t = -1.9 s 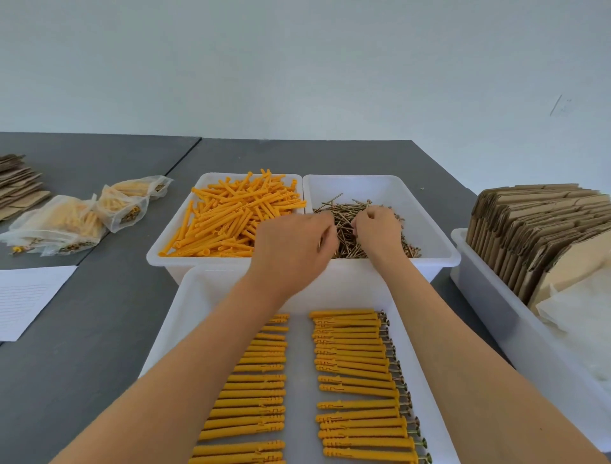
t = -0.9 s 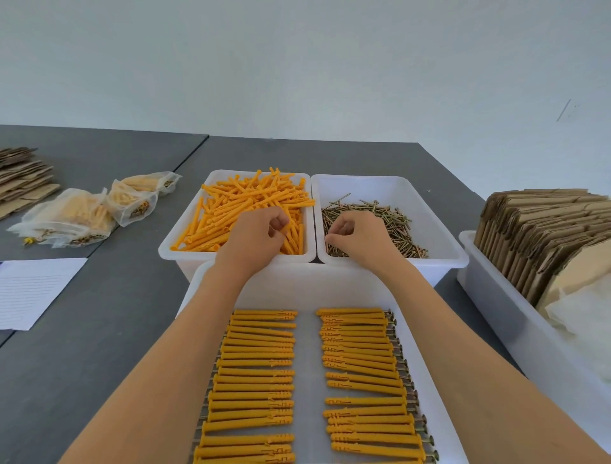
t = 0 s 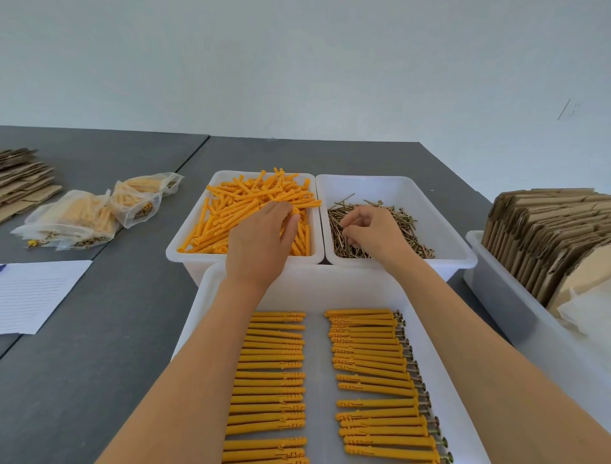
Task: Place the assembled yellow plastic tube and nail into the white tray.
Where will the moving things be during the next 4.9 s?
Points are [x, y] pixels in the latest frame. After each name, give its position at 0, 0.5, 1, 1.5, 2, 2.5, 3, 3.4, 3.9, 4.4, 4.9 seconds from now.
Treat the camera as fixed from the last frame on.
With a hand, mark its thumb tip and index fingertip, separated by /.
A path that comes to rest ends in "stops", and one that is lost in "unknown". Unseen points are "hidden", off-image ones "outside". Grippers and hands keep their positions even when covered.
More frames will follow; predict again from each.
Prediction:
yellow plastic tube: hidden hidden hidden [301, 217] [299, 225] [309, 227] [356, 224] [397, 323] [398, 325] [382, 318] [364, 311]
metal nail: hidden hidden hidden [323, 215] [321, 224] [320, 225] [373, 220] [410, 322] [408, 323] hidden hidden
left hand: [293, 212]/[291, 218] [291, 211]/[288, 221] [292, 212]/[289, 221] [300, 219]/[301, 218] [301, 221]/[300, 216] [313, 228]/[314, 225] [366, 221]/[360, 228] [402, 314]/[384, 316] [406, 325]/[391, 311] [402, 316]/[389, 315] [349, 223]/[342, 239]
right hand: [349, 230]/[343, 226] [349, 240]/[353, 250] [352, 240]/[356, 251] [328, 212]/[331, 217] [342, 220]/[327, 222] [324, 192]/[315, 199] [413, 197]/[387, 203] [399, 212]/[387, 207] [389, 214]/[380, 208] [389, 213]/[378, 210] [386, 222]/[380, 226]

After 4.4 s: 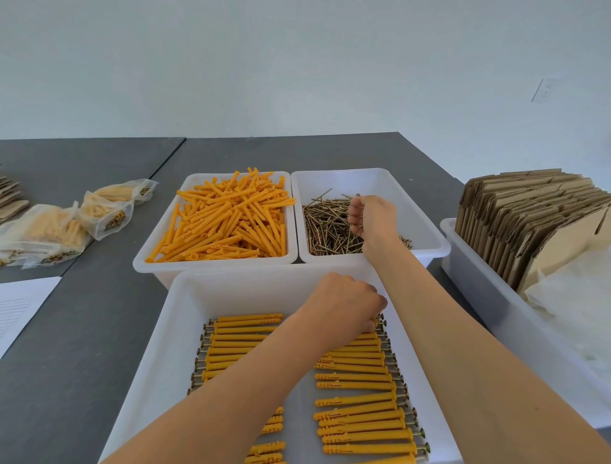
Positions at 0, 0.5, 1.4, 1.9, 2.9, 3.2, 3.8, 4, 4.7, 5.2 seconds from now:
yellow plastic tube: [357, 314] [337, 309] hidden hidden hidden hidden hidden hidden hidden hidden
yellow plastic tube: hidden hidden [275, 216] [295, 221] [303, 216] [367, 307] [345, 318] [344, 316] hidden hidden
metal nail: hidden hidden [354, 195] [327, 192] [310, 211] [378, 303] [386, 325] hidden hidden hidden
left hand: [378, 311]/[366, 310] [317, 221]/[312, 238] [275, 213]/[278, 208] [299, 221]/[298, 218] [307, 214]/[307, 213] [372, 297]/[368, 295] [383, 320]/[376, 311] [385, 325]/[374, 310] [262, 234]/[252, 250] [283, 238]/[272, 253]
right hand: [363, 207]/[351, 204] [360, 217]/[355, 221] [355, 192]/[338, 203] [327, 193]/[321, 214] [362, 177]/[334, 193] [372, 212]/[359, 204] [366, 210]/[350, 206] [367, 210]/[350, 207] [329, 243]/[328, 248] [327, 246]/[336, 253]

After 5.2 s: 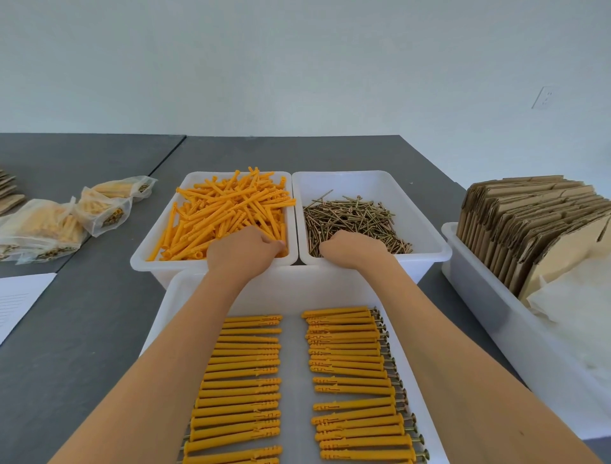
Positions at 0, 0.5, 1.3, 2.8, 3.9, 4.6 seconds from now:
yellow plastic tube: hidden hidden [293, 218] [347, 239] [369, 321] hidden
metal nail: hidden hidden [334, 203] [371, 213] [375, 313] hidden
left hand: [284, 238]/[272, 254] [276, 235]/[280, 236] [273, 224]/[284, 226] [336, 248]/[341, 248] [346, 328]/[345, 328] [382, 313]/[354, 307]
right hand: [327, 247]/[336, 254] [335, 236]/[342, 249] [349, 205]/[335, 203] [384, 216]/[372, 206] [376, 216]/[357, 211] [373, 215]/[356, 215]

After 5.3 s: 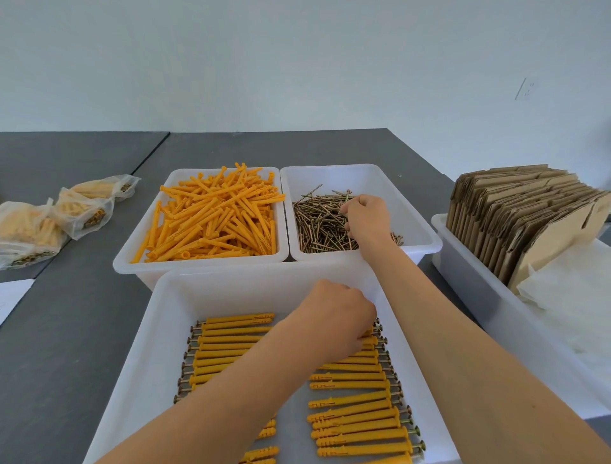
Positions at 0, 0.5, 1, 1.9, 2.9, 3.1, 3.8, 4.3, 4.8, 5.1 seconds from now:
yellow plastic tube: hidden hidden hidden hidden [276, 209] [277, 209] [285, 218] stops
metal nail: hidden hidden hidden hidden hidden hidden [340, 197] [319, 205] [316, 203] [312, 206]
left hand: [362, 327]/[350, 327] [366, 327]/[350, 319] [336, 237]/[326, 252] [253, 234]/[260, 232] [271, 207]/[274, 210] [270, 208]/[274, 209] [279, 217]/[284, 217] stops
right hand: [356, 211]/[347, 215] [355, 210]/[344, 213] [349, 218]/[347, 225] [319, 226]/[327, 241] [341, 225]/[324, 215] [334, 211]/[321, 212] [345, 185]/[335, 196] [343, 186]/[328, 197] [341, 184]/[327, 196] [329, 187]/[316, 200]

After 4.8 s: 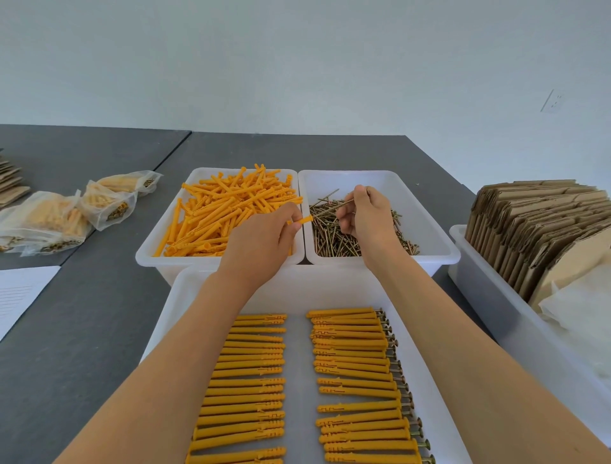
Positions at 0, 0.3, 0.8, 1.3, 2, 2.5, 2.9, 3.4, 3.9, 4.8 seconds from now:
yellow plastic tube: [302, 221] [303, 222] [302, 201] [370, 318] [379, 338] hidden hidden hidden hidden hidden
metal nail: [334, 208] [330, 210] [313, 187] [389, 316] hidden hidden hidden hidden hidden hidden
left hand: [295, 219]/[298, 220] [297, 221]/[300, 221] [300, 204]/[301, 208] [373, 319]/[366, 313] [380, 341]/[369, 331] [384, 348]/[364, 334] [383, 343]/[362, 335] [382, 336]/[359, 326] [284, 233]/[272, 219] [286, 219]/[304, 213]
right hand: [360, 190]/[346, 201] [348, 193]/[335, 204] [359, 186]/[331, 210] [371, 198]/[348, 204] [363, 200]/[343, 207] [363, 200]/[342, 207] [361, 199]/[341, 208] [352, 206]/[338, 211] [338, 238]/[346, 252] [358, 210]/[346, 197]

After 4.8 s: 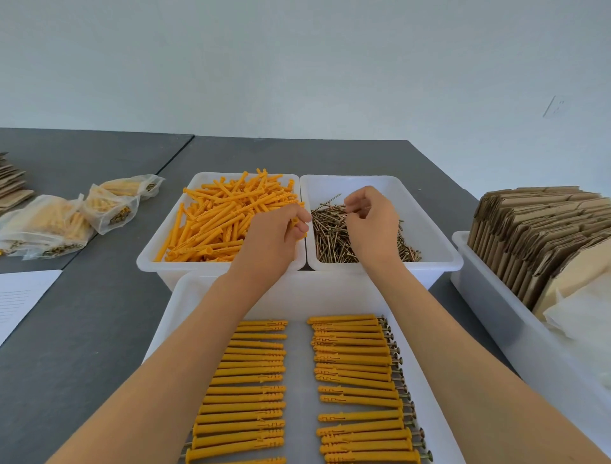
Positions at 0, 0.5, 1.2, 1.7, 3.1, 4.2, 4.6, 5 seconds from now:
yellow plastic tube: [296, 216] [308, 223] [311, 227] [310, 229] [350, 328] [348, 326] hidden hidden
metal nail: [356, 208] [351, 186] [334, 206] [328, 207] hidden hidden hidden hidden
left hand: [287, 224]/[306, 219] [314, 223]/[317, 230] [315, 232]/[318, 232] [314, 230]/[317, 234] [401, 372]/[374, 353] [404, 366]/[386, 351] [365, 263]/[350, 276] [235, 220]/[252, 232]
right hand: [360, 216]/[348, 203] [352, 192]/[355, 181] [350, 190]/[355, 186] [371, 174]/[343, 192] [384, 209]/[363, 215] [382, 207]/[360, 215] [383, 207]/[361, 216] [355, 220]/[350, 224]

